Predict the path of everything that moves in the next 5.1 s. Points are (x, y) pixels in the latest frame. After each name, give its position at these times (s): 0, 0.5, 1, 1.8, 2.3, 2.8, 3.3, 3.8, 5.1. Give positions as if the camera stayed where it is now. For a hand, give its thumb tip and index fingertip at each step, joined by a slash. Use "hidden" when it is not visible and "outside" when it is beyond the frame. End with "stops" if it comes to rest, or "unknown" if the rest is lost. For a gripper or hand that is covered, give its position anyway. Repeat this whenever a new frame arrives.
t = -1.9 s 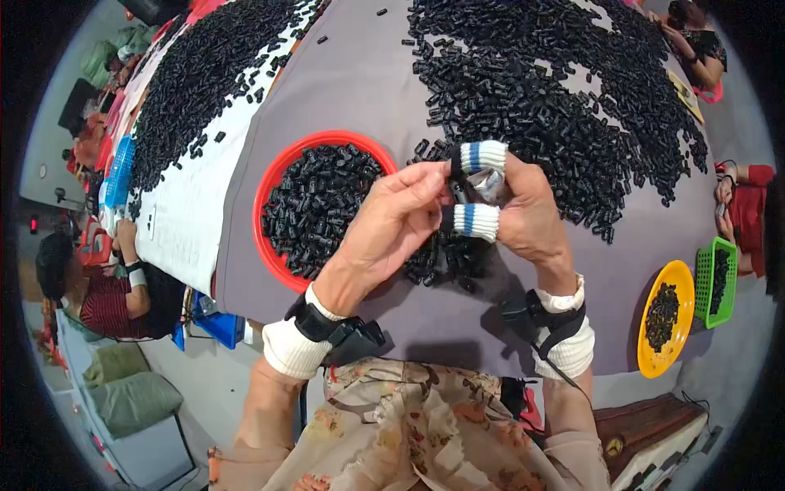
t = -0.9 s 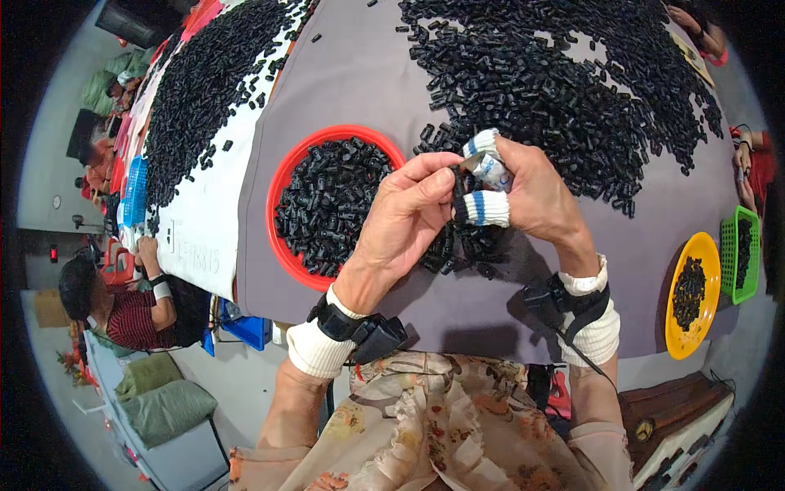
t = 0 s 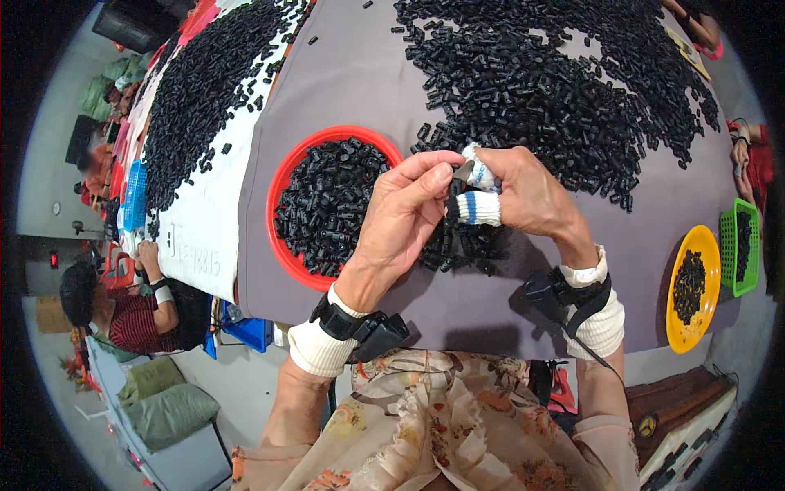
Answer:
small black plastic part: (454, 185) (459, 181) (464, 187) (467, 190) (469, 190) (464, 194) (466, 193) (463, 186) (462, 186)
left hand: (443, 168)/(458, 157) (449, 167)/(461, 159) (454, 172)/(466, 161) (457, 171)/(471, 161) (455, 174)/(472, 163) (451, 175)/(468, 164) (450, 178)/(468, 167) (450, 174)/(467, 164) (451, 181)/(453, 166)
right hand: (453, 208)/(480, 187) (459, 211)/(482, 191) (460, 214)/(485, 187) (459, 215)/(479, 190) (461, 211)/(481, 186) (461, 211)/(472, 190) (460, 214)/(476, 188) (462, 214)/(475, 188) (454, 212)/(460, 166)

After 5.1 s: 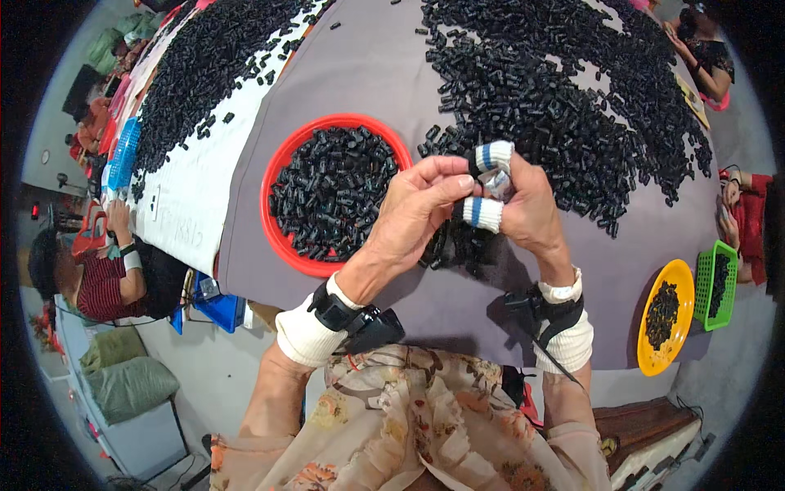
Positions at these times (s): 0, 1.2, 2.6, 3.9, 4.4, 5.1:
small blade with white wrapped handle: (494, 184) (534, 211) (694, 316) (516, 166) (455, 151) (445, 139)
small black plastic part: (475, 184) (518, 223) hidden hidden hidden hidden
left hand: (466, 178)/(468, 164) (448, 263)/(448, 259) (411, 213)/(409, 208) (420, 203)/(429, 192) (393, 145)/(416, 132) (400, 140)/(421, 122)
right hand: (463, 207)/(476, 165) (520, 221)/(522, 219) (689, 309)/(694, 305) (501, 182)/(498, 180) (424, 192)/(446, 167) (424, 181)/(444, 154)

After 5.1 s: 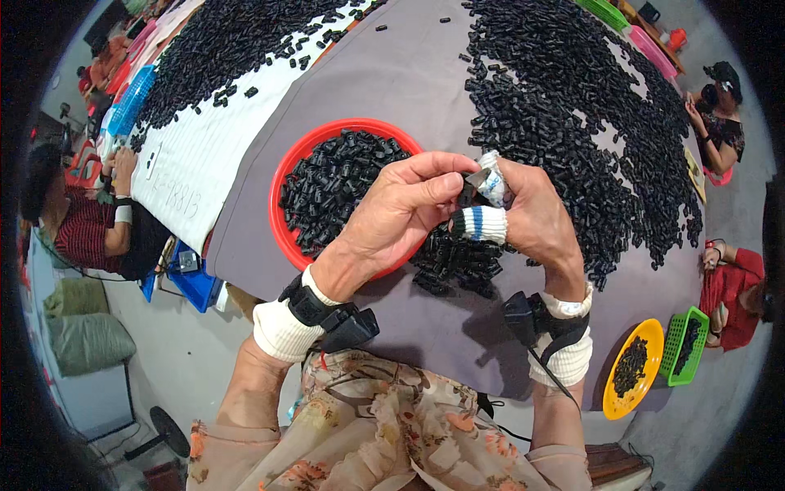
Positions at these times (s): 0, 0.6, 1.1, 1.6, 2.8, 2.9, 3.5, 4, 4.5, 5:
small blade with white wrapped handle: (487, 183) (490, 189) (489, 195) (489, 202) (508, 203) (508, 202) (497, 199) (490, 200) (487, 203) (498, 198)
small black plastic part: (466, 193) (472, 197) (474, 202) (473, 201) (478, 200) (477, 200) (475, 203) (474, 210) (471, 211) (466, 207)
left hand: (450, 175)/(470, 162) (460, 181)/(479, 172) (464, 184)/(484, 174) (467, 184)/(483, 176) (466, 188)/(483, 176) (466, 187)/(482, 175) (465, 191)/(479, 176) (464, 195)/(481, 183) (463, 194)/(478, 186) (454, 193)/(472, 185)
right hand: (461, 219)/(480, 196) (463, 218)/(484, 200) (464, 221)/(487, 208) (467, 225)/(491, 212) (470, 225)/(487, 178) (470, 225)/(487, 177) (467, 224)/(493, 203) (462, 233)/(485, 212) stops

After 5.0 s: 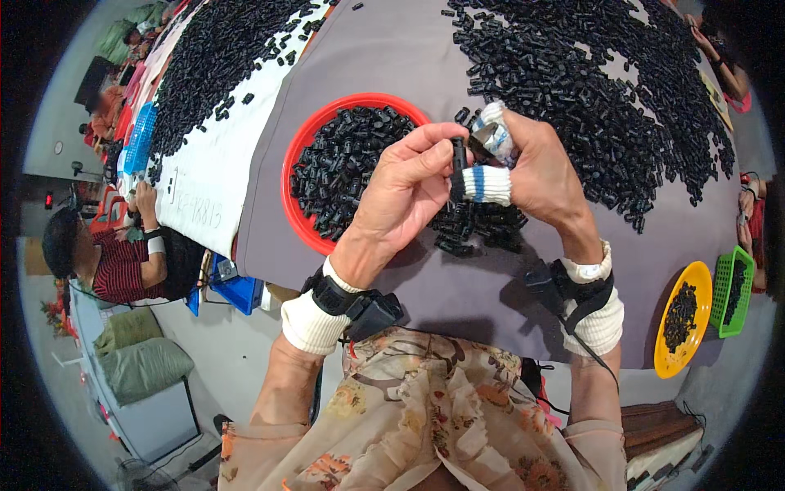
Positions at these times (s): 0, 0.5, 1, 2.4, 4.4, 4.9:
small blade with white wrapped handle: (493, 139) (480, 139) (469, 146) (523, 135) (451, 130) (459, 133)
left hand: (440, 142)/(461, 130) (447, 145)/(455, 136) (432, 142)/(450, 132) (370, 148)/(373, 135) (405, 131)/(431, 115) (418, 129)/(441, 115)
right hand: (458, 180)/(485, 155) (450, 180)/(476, 154) (447, 185)/(468, 159) (507, 158)/(509, 153) (431, 170)/(452, 146) (437, 170)/(466, 149)

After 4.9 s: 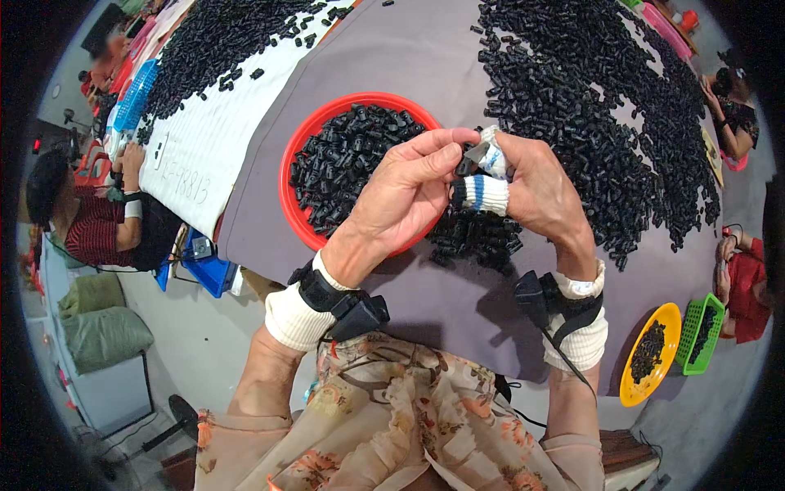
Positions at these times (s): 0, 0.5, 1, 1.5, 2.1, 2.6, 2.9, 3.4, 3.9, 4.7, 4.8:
small blade with white wrapped handle: (487, 156) (488, 161) (483, 170) (497, 165) (494, 170) (498, 170) (494, 172) (493, 174) (489, 181) (516, 181) (517, 181)
small black plastic part: (465, 164) (467, 168) (468, 168) (475, 175) (477, 177) (474, 174) (476, 181) (475, 183) (472, 177) (478, 174) (479, 173)
left hand: (451, 144)/(475, 135) (454, 151)/(476, 139) (454, 156)/(476, 144) (463, 156)/(482, 143) (465, 160)/(481, 148) (463, 159)/(479, 146) (463, 161)/(478, 150) (465, 166)/(479, 152) stops
right hand: (461, 188)/(488, 172) (456, 192)/(485, 171) (459, 190)/(485, 179) (468, 202)/(484, 179) (465, 201)/(486, 182) (477, 198)/(487, 184) (469, 203)/(484, 186) (465, 207)/(480, 189) (466, 210)/(483, 195) (472, 203)/(493, 162) (474, 202)/(494, 162)

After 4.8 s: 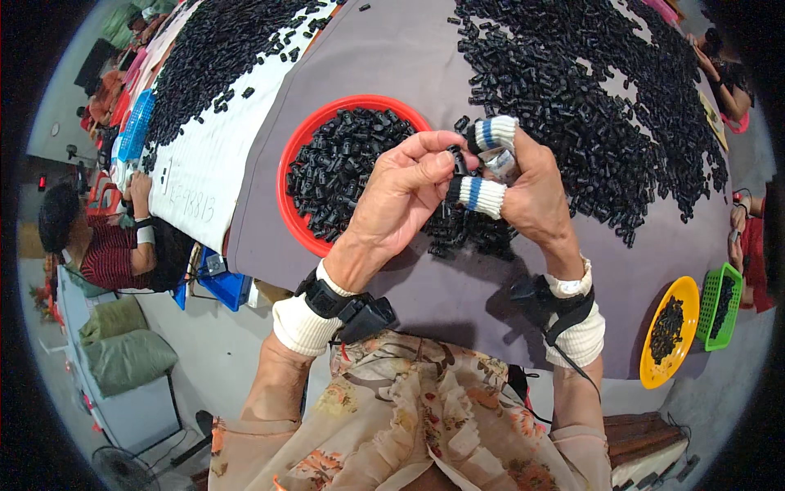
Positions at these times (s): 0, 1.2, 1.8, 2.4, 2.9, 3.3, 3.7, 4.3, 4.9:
small blade with white wrapped handle: (497, 163) (491, 158) (563, 175) (548, 185) (513, 152) (506, 142) (498, 148) (492, 152) (486, 146)
small black plastic part: hidden hidden hidden hidden (461, 164) (450, 144) (444, 139) stops
left hand: (446, 153)/(458, 136) (432, 159)/(448, 138) (456, 221)/(458, 212) (466, 214)/(463, 207) (452, 181)/(455, 154) (438, 154)/(435, 125) (430, 144)/(434, 110) (439, 147)/(444, 117) (425, 140)/(442, 111)
right hand: (455, 189)/(472, 148) (452, 193)/(473, 164) (544, 185)/(551, 190) (528, 199)/(534, 197) (476, 176)/(481, 150) (464, 161)/(469, 136) (452, 167)/(463, 135) (447, 174)/(458, 147) (444, 170)/(461, 146)

